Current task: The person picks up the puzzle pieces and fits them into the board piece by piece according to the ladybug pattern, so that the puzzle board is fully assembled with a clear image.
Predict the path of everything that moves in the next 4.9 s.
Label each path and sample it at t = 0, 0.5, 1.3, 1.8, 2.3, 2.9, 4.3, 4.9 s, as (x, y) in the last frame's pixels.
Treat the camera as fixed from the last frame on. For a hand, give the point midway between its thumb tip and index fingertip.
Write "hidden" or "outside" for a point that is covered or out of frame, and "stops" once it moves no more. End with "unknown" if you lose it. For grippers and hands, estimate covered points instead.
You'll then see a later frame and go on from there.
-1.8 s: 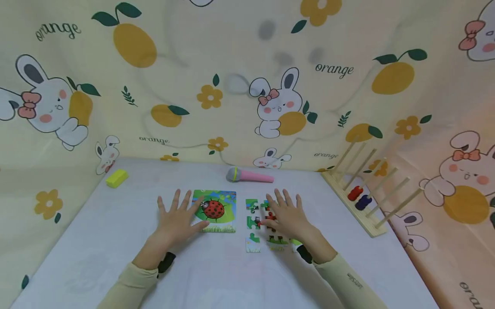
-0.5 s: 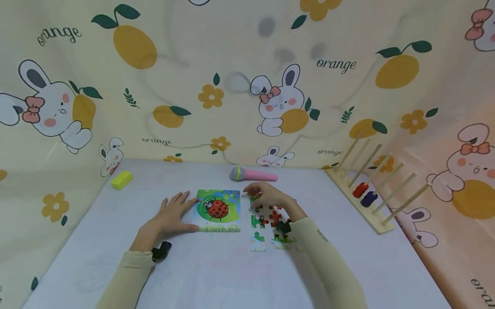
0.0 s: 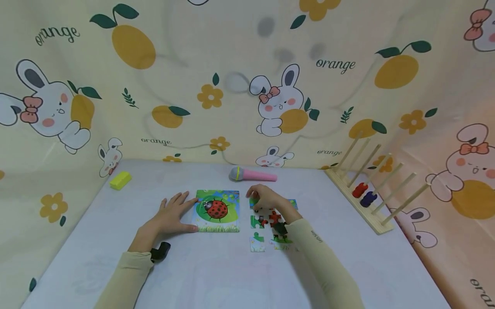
green corner puzzle piece: (254, 203) (248, 197) (205, 193) stops
right hand: (255, 203) (247, 197) (210, 193) (208, 197) (206, 199) (207, 207) unknown

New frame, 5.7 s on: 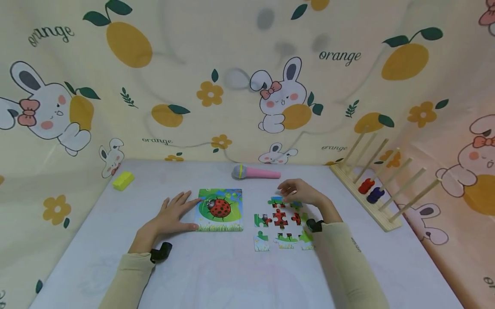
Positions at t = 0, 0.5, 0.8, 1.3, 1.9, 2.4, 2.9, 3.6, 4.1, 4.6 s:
blue and green edge puzzle piece: (276, 202) (276, 202) (276, 201) (276, 201) (276, 200) (276, 200) (274, 199) (224, 193) (219, 194) (219, 193)
right hand: (284, 195) (283, 199) (282, 199) (282, 200) (281, 200) (281, 198) (279, 197) (231, 193) (222, 194) (223, 195)

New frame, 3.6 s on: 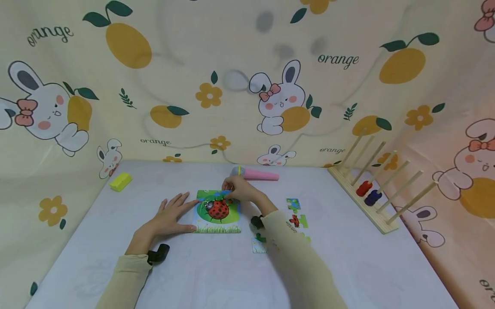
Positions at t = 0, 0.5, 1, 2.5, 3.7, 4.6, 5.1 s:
right hand: (229, 195) (220, 195) stops

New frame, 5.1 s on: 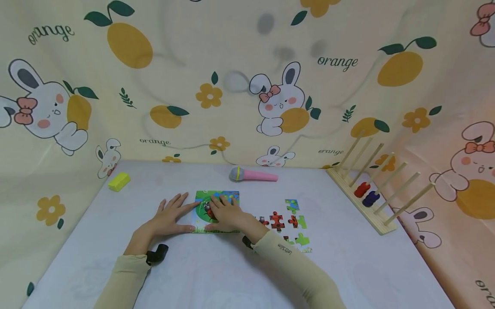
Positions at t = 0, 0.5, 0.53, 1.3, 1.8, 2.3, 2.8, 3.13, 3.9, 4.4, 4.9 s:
blue corner puzzle piece: (292, 204) (292, 204) (292, 204) (292, 204) (292, 204) (291, 205) (291, 205) (291, 203) (255, 196) (230, 197) (229, 197)

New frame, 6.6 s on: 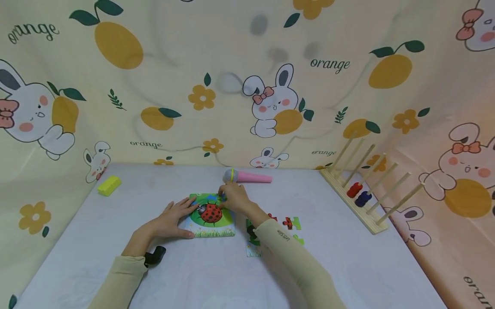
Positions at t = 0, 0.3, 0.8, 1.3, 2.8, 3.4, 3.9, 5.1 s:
right hand: (223, 201) (223, 202) (223, 202) (223, 202) (225, 217) (250, 220) (256, 224) (257, 225)

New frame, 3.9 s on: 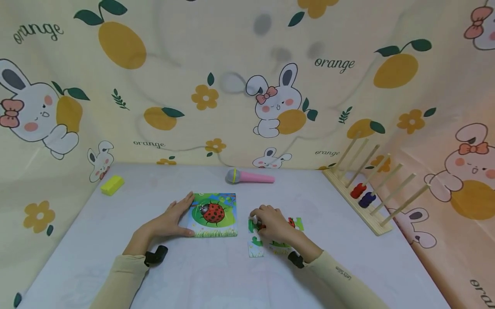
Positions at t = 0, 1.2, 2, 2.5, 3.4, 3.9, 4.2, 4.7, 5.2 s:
green puzzle piece with ladybug head: (254, 224) (255, 225) (254, 225) (254, 226) (210, 210) (198, 209) stops
right hand: (259, 224) (259, 225) (257, 225) (258, 224) (216, 209) (203, 208) (202, 208) stops

